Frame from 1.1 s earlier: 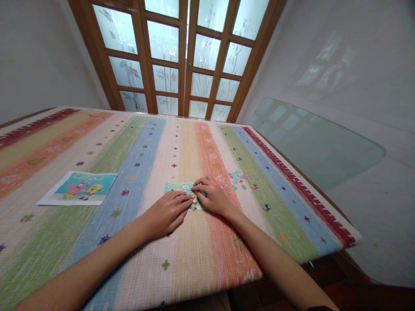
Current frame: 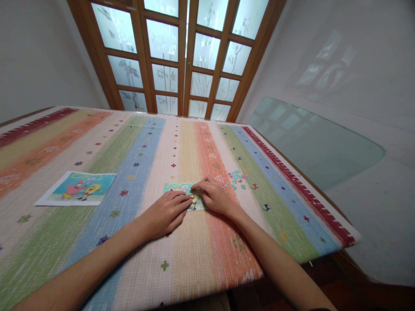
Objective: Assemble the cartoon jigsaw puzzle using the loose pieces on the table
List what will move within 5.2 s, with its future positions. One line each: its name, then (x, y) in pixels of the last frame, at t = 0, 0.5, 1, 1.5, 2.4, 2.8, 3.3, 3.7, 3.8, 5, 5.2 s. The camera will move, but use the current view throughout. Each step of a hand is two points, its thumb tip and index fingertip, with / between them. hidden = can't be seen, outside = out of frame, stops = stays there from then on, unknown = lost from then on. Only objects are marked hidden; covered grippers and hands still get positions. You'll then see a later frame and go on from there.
turquoise jigsaw piece: (239, 172) (239, 172) (239, 172) (241, 171) (205, 183) (196, 189) (196, 190) (196, 189) stops
right hand: (200, 191)/(190, 191) (239, 171)/(230, 171) (251, 177)/(246, 174) (243, 172)/(239, 168) (206, 182)/(205, 181) (196, 191)/(195, 192) (196, 190)/(195, 191) (196, 189)/(195, 191) (197, 189)/(195, 191) (200, 187)/(195, 191) (200, 188)/(194, 190)

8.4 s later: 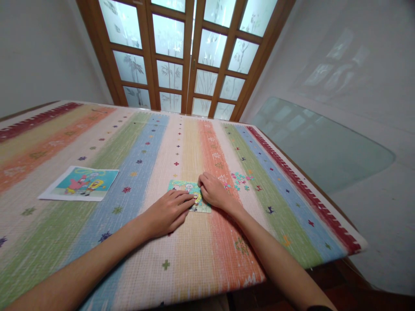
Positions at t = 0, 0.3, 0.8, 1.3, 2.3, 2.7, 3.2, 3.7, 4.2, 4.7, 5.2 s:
left hand: (187, 211)/(198, 205) (187, 211)/(197, 204) (189, 212)/(197, 205) (187, 212)/(196, 204) (188, 210)/(202, 199) stops
right hand: (204, 186)/(198, 188) (205, 186)/(199, 187) (206, 186)/(200, 186) (203, 191)/(208, 202) (203, 191)/(205, 200) (202, 192)/(205, 202) (207, 189)/(200, 193) (200, 190)/(198, 196) (196, 190)/(197, 193) (200, 187)/(199, 194) (197, 185)/(199, 192)

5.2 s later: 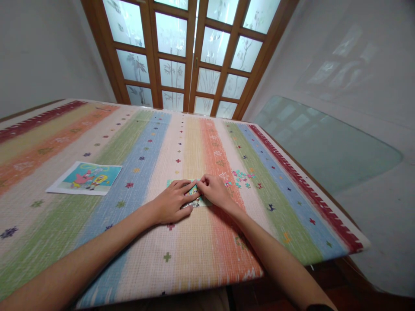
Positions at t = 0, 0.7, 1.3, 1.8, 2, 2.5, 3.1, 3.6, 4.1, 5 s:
turquoise jigsaw piece: (196, 183) (197, 181) (197, 182) (190, 189) (189, 189) (189, 191) (168, 181) (171, 183) (175, 184) (173, 181)
left hand: (191, 207)/(201, 196) (192, 207)/(203, 196) (181, 183)/(187, 173) (190, 192)/(190, 189) (190, 193)/(188, 190) (192, 198)/(190, 190) (180, 187)/(172, 182) (181, 192)/(171, 186) (176, 188)/(175, 187) (170, 180)/(174, 182)
right hand: (199, 182)/(200, 189) (199, 180)/(200, 185) (195, 181)/(197, 187) (191, 187)/(192, 193) (190, 187)/(193, 194) (190, 187)/(193, 195) (200, 178)/(197, 186) (200, 178)/(199, 187) (201, 178)/(199, 188) (225, 161)/(222, 169)

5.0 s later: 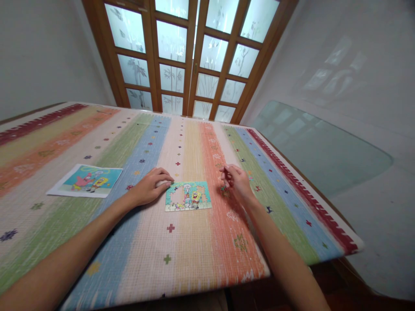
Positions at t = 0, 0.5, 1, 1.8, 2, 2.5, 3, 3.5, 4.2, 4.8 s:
teal patterned jigsaw piece: hidden (243, 181) (243, 181) (243, 179) (243, 179) (241, 178) (239, 173) (205, 189) (207, 186) (202, 191)
right hand: (224, 164)/(220, 172) (256, 172)/(253, 178) (254, 180)/(247, 177) (246, 177)/(243, 176) (244, 179)/(242, 179) (241, 178)/(243, 180) (236, 172)/(239, 172) (207, 192)/(204, 191) (208, 190)/(206, 186) (204, 192)/(202, 192)

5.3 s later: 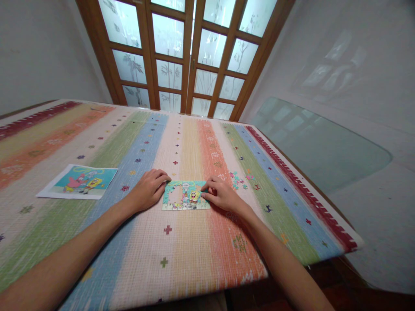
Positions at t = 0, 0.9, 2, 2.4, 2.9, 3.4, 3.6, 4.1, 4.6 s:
teal and pink jigsaw piece: (245, 186) (245, 186) (245, 186) (244, 183) (245, 185) (205, 196) (197, 198) (198, 195) (198, 193)
right hand: (202, 195)/(202, 194) (202, 191)/(205, 192) (252, 168)/(247, 167) (246, 186)/(244, 184) (243, 190)/(248, 187) (208, 198)/(204, 199) (200, 202)/(196, 201) (201, 198)/(200, 198) (202, 194)/(200, 197)

